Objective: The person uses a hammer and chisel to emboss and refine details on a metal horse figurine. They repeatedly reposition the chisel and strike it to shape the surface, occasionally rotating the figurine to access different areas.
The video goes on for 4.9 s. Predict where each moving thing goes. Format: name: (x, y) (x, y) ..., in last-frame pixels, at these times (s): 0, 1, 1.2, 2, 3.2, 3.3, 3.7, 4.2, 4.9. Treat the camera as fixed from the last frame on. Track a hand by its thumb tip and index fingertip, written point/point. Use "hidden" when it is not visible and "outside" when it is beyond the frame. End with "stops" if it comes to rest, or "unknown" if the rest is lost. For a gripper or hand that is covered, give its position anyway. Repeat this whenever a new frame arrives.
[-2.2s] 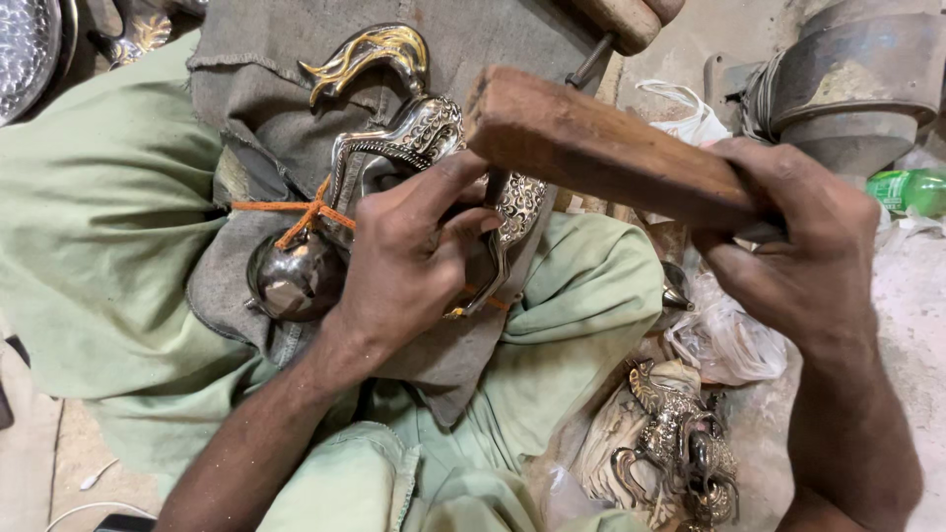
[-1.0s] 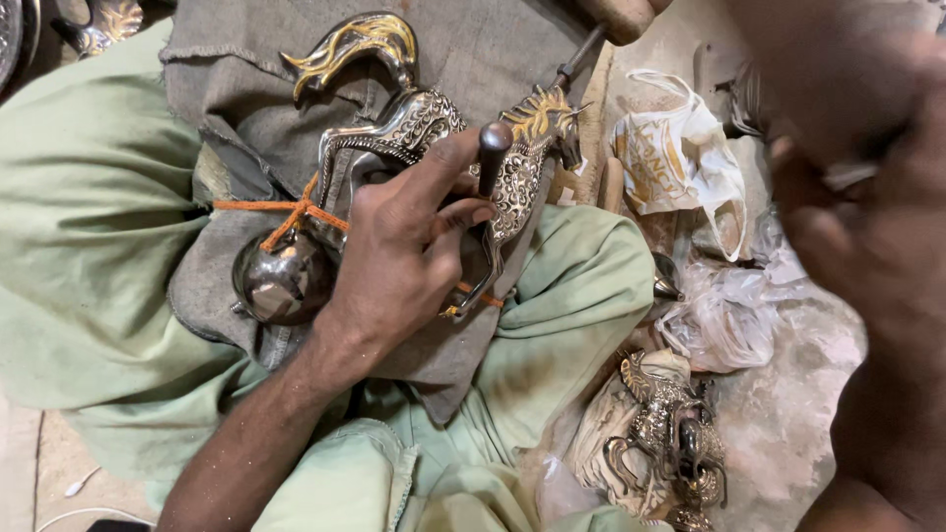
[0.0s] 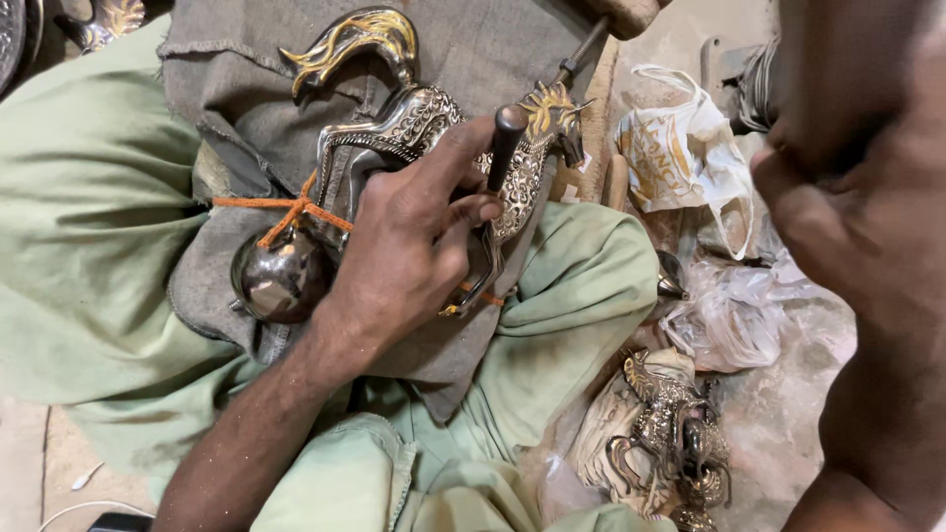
wooden block mallet: (840, 74) (636, 113) (771, 124) (628, 132) (694, 124) (700, 138) (742, 154) (617, 143) (627, 149)
dark metal chisel: (503, 152) (498, 162) (504, 179) (499, 190) (484, 167) (482, 169) (477, 167) (487, 178) (500, 181)
left hand: (453, 210)/(498, 127) (437, 222)/(500, 137) (441, 235)/(509, 145) (433, 233)/(503, 152) (471, 222)/(489, 141) (467, 224)/(487, 142) (463, 228)/(476, 147) (475, 229)/(486, 149) (478, 237)/(495, 162)
right hand: (794, 168)/(795, 96) (761, 181)/(760, 142) (759, 182)/(767, 146) (741, 181)/(756, 140) (719, 199)/(747, 136) (709, 190)/(742, 144) (721, 214)/(708, 143) (704, 210)/(723, 130) (703, 223)/(707, 158)

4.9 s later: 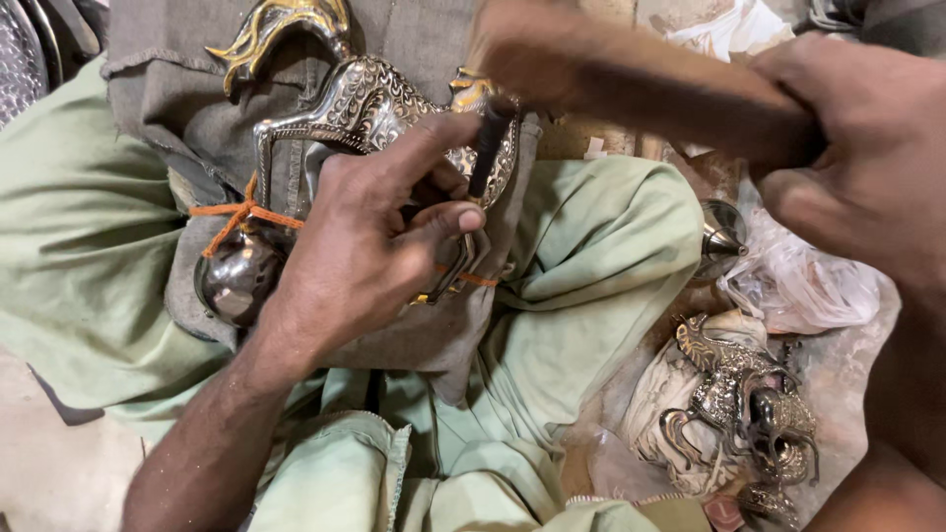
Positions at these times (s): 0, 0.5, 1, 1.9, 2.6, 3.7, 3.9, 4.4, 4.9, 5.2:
wooden block mallet: (650, 86) (780, 71) (734, 89) (725, 123) (652, 177) (840, 225) (823, 227) (676, 246) (731, 232) (839, 213)
dark metal chisel: (488, 148) (492, 150) (505, 160) (515, 182) (523, 208) (553, 239) stops
left hand: (473, 213)/(479, 127) (476, 219)/(487, 120) (476, 223)/(500, 138) (482, 238)/(520, 158) (471, 246)/(537, 175) (487, 264)/(576, 207) (492, 266)/(577, 209) (491, 269)/(570, 213) (492, 274)/(581, 213) (490, 271)/(576, 220)
right hand: (756, 163)/(755, 80) (739, 166)/(760, 82) (733, 178)/(749, 112) (715, 224)/(730, 172) (709, 237)/(732, 173) (684, 290)/(732, 256) (679, 294)/(715, 272) (687, 295)/(727, 260) (677, 286)/(711, 267) (679, 280)/(725, 248)

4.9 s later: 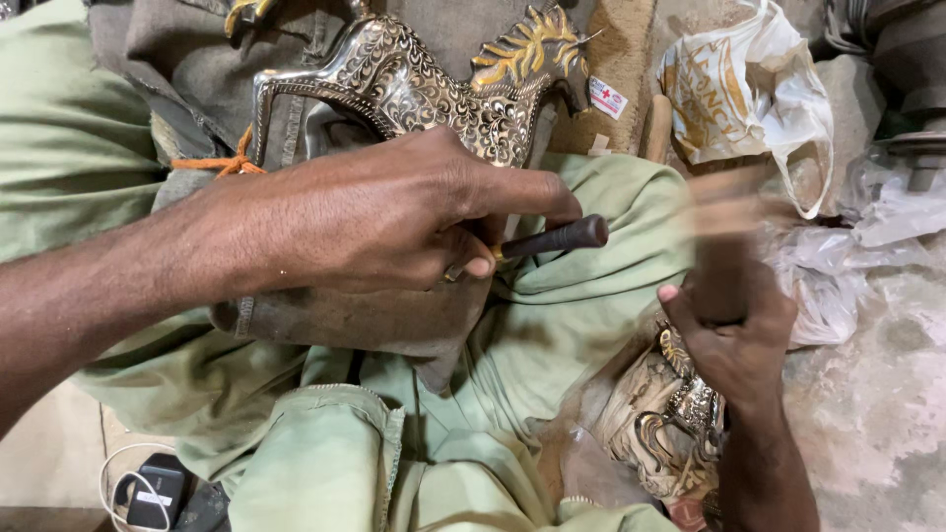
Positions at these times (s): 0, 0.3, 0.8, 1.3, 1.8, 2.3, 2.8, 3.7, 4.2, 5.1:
wooden block mallet: (724, 244) (830, 234) (671, 251) (675, 249) (669, 252) (657, 268) (696, 239) (840, 296) (696, 276) (845, 305)
dark metal chisel: (553, 238) (556, 240) (550, 245) (550, 247) (541, 257) (532, 237) (579, 201) (589, 239) (591, 237) (597, 238)
metal horse figurine with golden mane and tail: (421, 98) (421, 98) (421, 98) (421, 98) (421, 98) (421, 98) (421, 98) (421, 98) (421, 98) (409, 73)
left hand: (490, 263)/(586, 209) (489, 259)/(580, 215) (477, 262)/(570, 218) (476, 270)/(577, 225) (467, 288)/(560, 231) (491, 275)/(582, 196) (507, 221)/(595, 184) (511, 245)/(579, 220) (515, 240)/(582, 221) (521, 240)/(572, 212)
right hand: (666, 292)/(701, 276) (669, 286)/(717, 259) (674, 295)/(707, 273) (680, 295)/(714, 266) (677, 294)/(710, 266) (662, 317)/(697, 284) (624, 314)/(666, 293) (668, 313)/(730, 293) (661, 310)/(724, 295) (671, 312)/(729, 298)

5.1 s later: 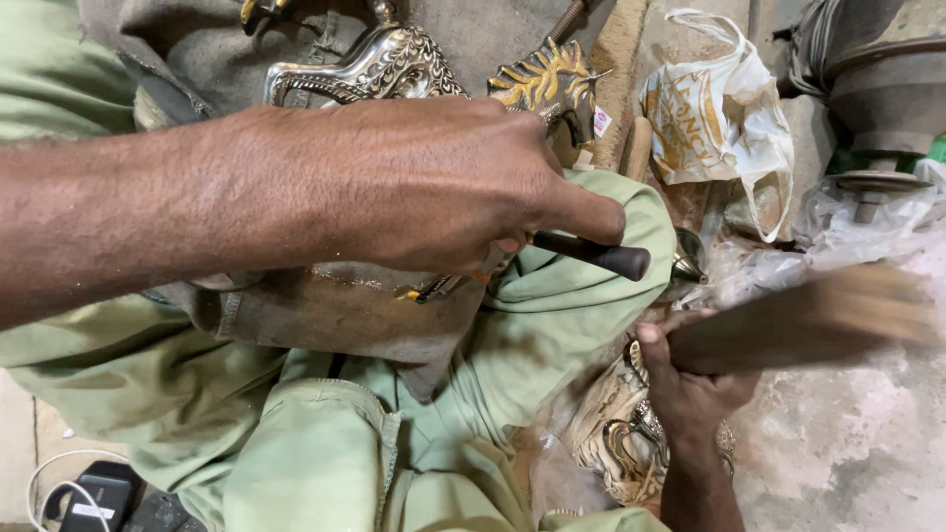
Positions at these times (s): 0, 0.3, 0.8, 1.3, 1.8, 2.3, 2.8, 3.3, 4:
wooden block mallet: (798, 322) (692, 299) (862, 348) (768, 311) outside outside outside (812, 312) (540, 146)
dark metal chisel: (588, 251) (590, 255) (603, 251) (611, 243) (606, 234) (608, 233) (612, 236) (612, 239) (335, 143)
metal horse figurine with golden mane and tail: (424, 77) (424, 74) (426, 67) (422, 58) (416, 56) (421, 60) (425, 59) (428, 56) (431, 113)
left hand: (514, 249)/(565, 224) (514, 244)/(568, 223) (511, 247)/(594, 222) (533, 237)/(622, 217) (517, 230)/(632, 209) (518, 229)/(609, 207) (538, 226)/(624, 208) (518, 224)/(597, 210) (302, 197)/(338, 139)
right hand: (642, 323)/(696, 312) (653, 327)/(711, 320) (684, 323)/(746, 313) (722, 328)/(807, 319) (803, 348)/(873, 346) (849, 339)/outside (838, 340)/(894, 352) (789, 327)/(883, 326) (455, 313)/(479, 247)

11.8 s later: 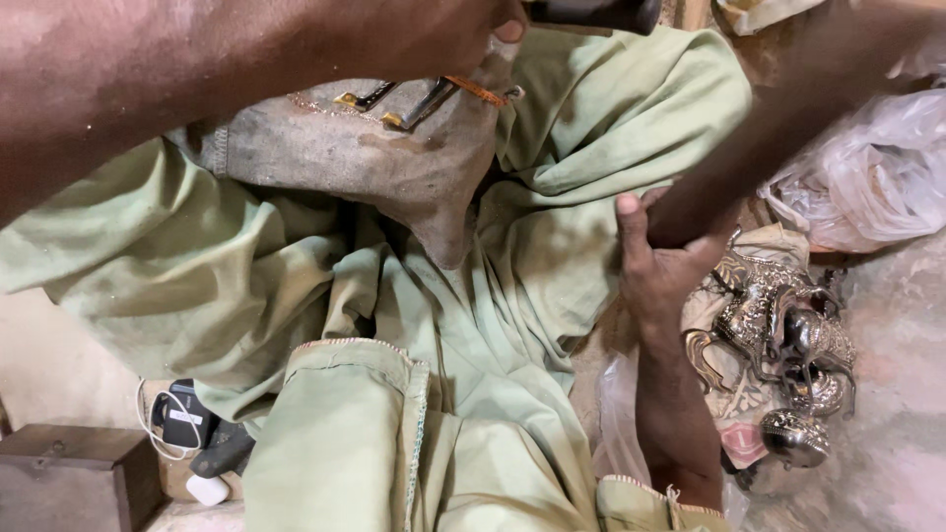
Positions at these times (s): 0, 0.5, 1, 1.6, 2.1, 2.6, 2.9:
wooden block mallet: (769, 133) (804, 131) (691, 109) (827, 136) (844, 138) (776, 111) (737, 84)
dark metal chisel: (591, 12) (591, 13) (591, 14) (590, 14) (585, 16) (593, 54) (602, 53)
right hand: (624, 200)/(691, 177) (621, 195)/(660, 195) (621, 192)/(691, 162) (654, 178)/(721, 152) (671, 163)/(748, 134) (684, 146)/(768, 116) (704, 143)/(765, 127)

